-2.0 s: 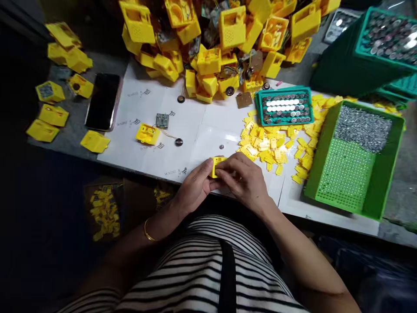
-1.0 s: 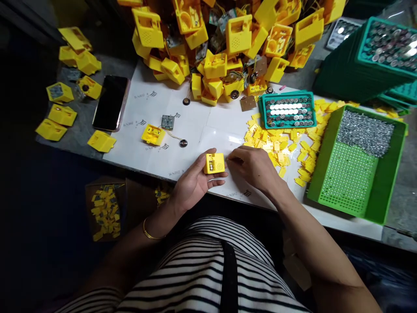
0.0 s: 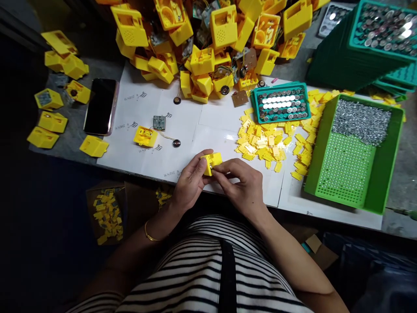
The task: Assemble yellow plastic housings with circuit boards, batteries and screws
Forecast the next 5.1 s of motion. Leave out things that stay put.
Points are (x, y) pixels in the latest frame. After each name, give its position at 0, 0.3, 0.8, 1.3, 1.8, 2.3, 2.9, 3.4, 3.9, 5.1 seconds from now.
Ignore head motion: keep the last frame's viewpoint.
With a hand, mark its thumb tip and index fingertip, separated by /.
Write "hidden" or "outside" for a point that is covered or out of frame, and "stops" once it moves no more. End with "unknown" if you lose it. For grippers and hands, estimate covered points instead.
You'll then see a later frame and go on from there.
yellow plastic housing: (212, 163) (212, 165) (214, 166) (218, 174) (224, 176) (230, 179) (230, 176) (233, 183) (237, 193) (256, 179)
left hand: (205, 157)/(212, 151) (205, 157)/(212, 152) (207, 161)/(215, 154) (210, 164)/(220, 156) (219, 175)/(226, 162) (227, 178)/(230, 168) (228, 169)/(231, 162) (231, 176)/(232, 170) (240, 179)/(240, 172) (253, 181)/(244, 169)
right hand: (215, 171)/(214, 173) (215, 174)/(210, 173) (214, 172)/(212, 175) (214, 176)/(213, 157) (231, 183)/(227, 168) (239, 189)/(232, 171) (238, 184)/(230, 170) (241, 192)/(234, 176) (256, 196)/(239, 185) (269, 185)/(259, 172)

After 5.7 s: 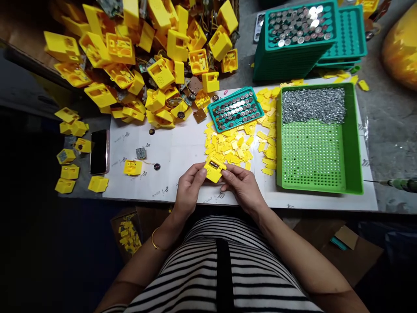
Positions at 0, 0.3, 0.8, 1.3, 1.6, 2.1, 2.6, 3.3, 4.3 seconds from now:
yellow plastic housing: (214, 169) (211, 169) (207, 165) (209, 168) (207, 167) (207, 168) (203, 166) (194, 170) (190, 168)
left hand: (205, 168)/(209, 165) (206, 170)/(209, 161) (199, 164)/(210, 165) (205, 171)/(207, 161) (203, 168)/(207, 160) (202, 167)/(207, 161) (199, 167)/(204, 160) (191, 163)/(196, 160) (188, 164)/(192, 159)
right hand: (220, 172)/(218, 167) (216, 170)/(215, 166) (215, 170)/(213, 167) (215, 171)/(215, 165) (212, 171)/(213, 166) (213, 171)/(213, 166) (208, 170)/(208, 165) (202, 176)/(202, 165) (198, 182)/(196, 169)

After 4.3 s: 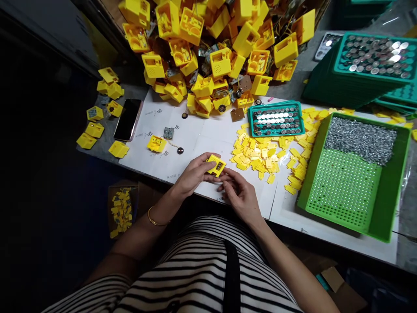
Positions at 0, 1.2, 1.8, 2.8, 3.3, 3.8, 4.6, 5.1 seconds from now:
yellow plastic housing: (216, 165) (213, 164) (214, 165) (210, 157) (211, 145) (207, 145) (191, 151) (192, 153)
left hand: (218, 161)/(220, 158) (217, 159)/(219, 155) (214, 159)/(220, 154) (205, 148)/(214, 146) (216, 152)/(217, 136) (210, 148)/(210, 135) (183, 143)/(193, 141) (183, 144)/(193, 142)
right hand: (223, 182)/(221, 168) (222, 183)/(219, 169) (222, 183)/(218, 171) (223, 181)/(221, 171) (224, 184)/(219, 173) (222, 186)/(217, 175) (212, 144)/(210, 143) (212, 145)/(211, 143)

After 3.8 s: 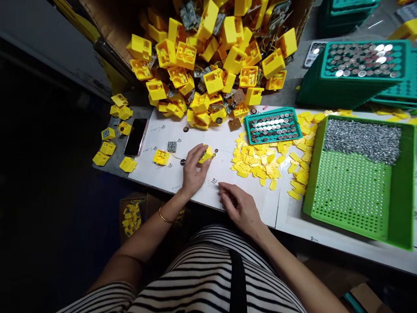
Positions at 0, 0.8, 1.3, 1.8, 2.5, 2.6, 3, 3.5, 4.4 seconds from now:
yellow plastic housing: (206, 156) (191, 162) (192, 164) (192, 164) (193, 164) (193, 165) (196, 166) (199, 167) (203, 170)
left hand: (209, 159)/(208, 146) (184, 156)/(193, 153) (184, 157)/(193, 154) (184, 156)/(194, 154) (185, 157)/(194, 154) (186, 157)/(195, 154) (190, 158)/(198, 156) (193, 160)/(200, 156) (200, 162)/(206, 158)
right hand: (223, 195)/(218, 184) (211, 154)/(210, 154) (212, 155)/(211, 153) (212, 156)/(210, 155) (205, 163)/(206, 161) (203, 167)/(204, 162) (204, 167)/(205, 166) (203, 168)/(206, 167) (207, 170)/(208, 170)

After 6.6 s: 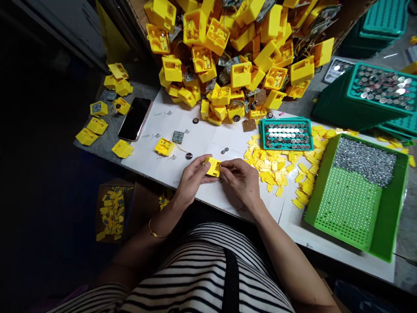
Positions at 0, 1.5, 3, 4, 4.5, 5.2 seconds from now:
yellow plastic housing: (213, 168) (205, 160) (63, 116) (84, 126) stops
yellow plastic housing: hidden hidden hidden hidden (201, 29) (159, 37)
silver button cell battery: (219, 165) (231, 148) (233, 151) stops
left hand: (211, 162)/(212, 156) (201, 155)/(207, 153) (65, 109)/(69, 110) (77, 100)/(75, 99) (205, 55)/(198, 16) (175, 46)/(163, 25)
right hand: (220, 167)/(219, 165) (236, 147)/(230, 143) (225, 167)/(224, 162) (229, 174)/(225, 171) (239, 196)/(229, 196) (243, 198)/(234, 197)

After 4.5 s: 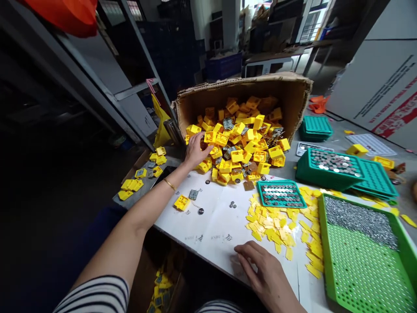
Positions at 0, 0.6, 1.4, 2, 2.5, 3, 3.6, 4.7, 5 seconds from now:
yellow plastic housing: (208, 137) (188, 144) (229, 242) (219, 247) (225, 262) (224, 243) (225, 243) (228, 244) (231, 246)
small square circuit board: hidden hidden (246, 249) (242, 255) (245, 266) (243, 245) (249, 250) (249, 242) (252, 243)
small round black speaker: hidden hidden hidden hidden hidden (256, 265) (258, 259) (264, 258) (263, 257)
left hand: (210, 147)/(207, 133) (196, 148)/(190, 139) (234, 254)/(231, 231) (220, 253)/(226, 237) (229, 279)/(229, 252) (222, 230)/(232, 246) (233, 256)/(227, 236) (228, 243)/(229, 233) (232, 244)/(232, 235)
right hand: (239, 251)/(231, 253) (244, 254)/(236, 256) (258, 263)/(251, 252) (259, 266)/(254, 262) (262, 272)/(255, 262) (259, 267)/(257, 264) (260, 261)/(259, 255) (267, 258)/(263, 255) (266, 258)/(263, 255)

